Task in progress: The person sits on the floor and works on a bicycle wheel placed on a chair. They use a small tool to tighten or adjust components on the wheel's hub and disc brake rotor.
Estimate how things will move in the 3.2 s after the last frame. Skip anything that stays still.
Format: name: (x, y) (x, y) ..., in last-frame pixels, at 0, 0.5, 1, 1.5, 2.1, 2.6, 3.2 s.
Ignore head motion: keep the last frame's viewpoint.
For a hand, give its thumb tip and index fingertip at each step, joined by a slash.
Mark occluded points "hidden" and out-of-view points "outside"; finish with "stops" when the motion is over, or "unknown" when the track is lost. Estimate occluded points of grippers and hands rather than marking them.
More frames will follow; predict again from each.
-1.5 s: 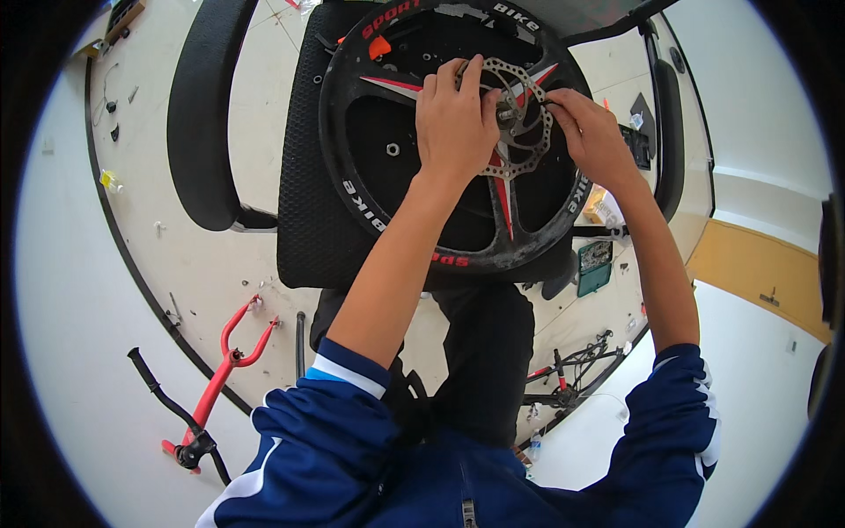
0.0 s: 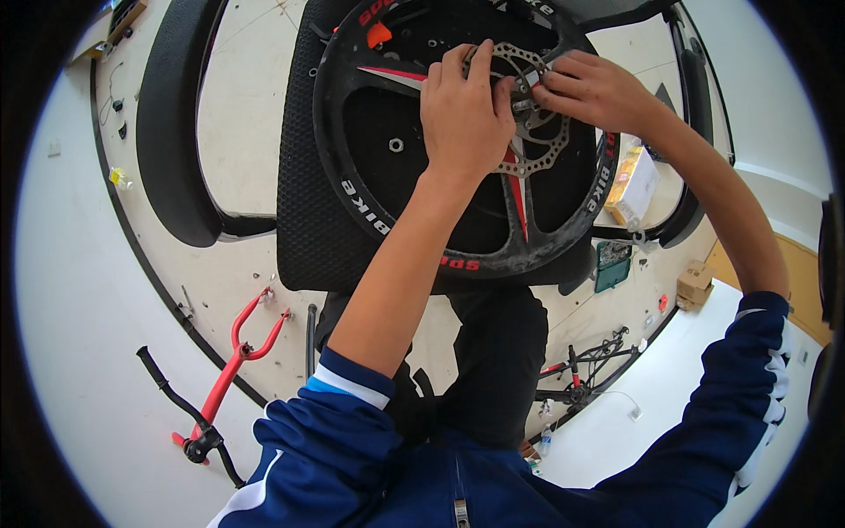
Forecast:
small metal hex key: (531, 82) (539, 88) (541, 103) (547, 79) (535, 82) (535, 88) (534, 89)
right hand: (563, 98)/(542, 88) (554, 108)/(556, 88) (545, 113)/(560, 100) (557, 97)/(567, 79) (545, 91)/(552, 75) (537, 98)/(558, 102) (541, 98)/(559, 103)

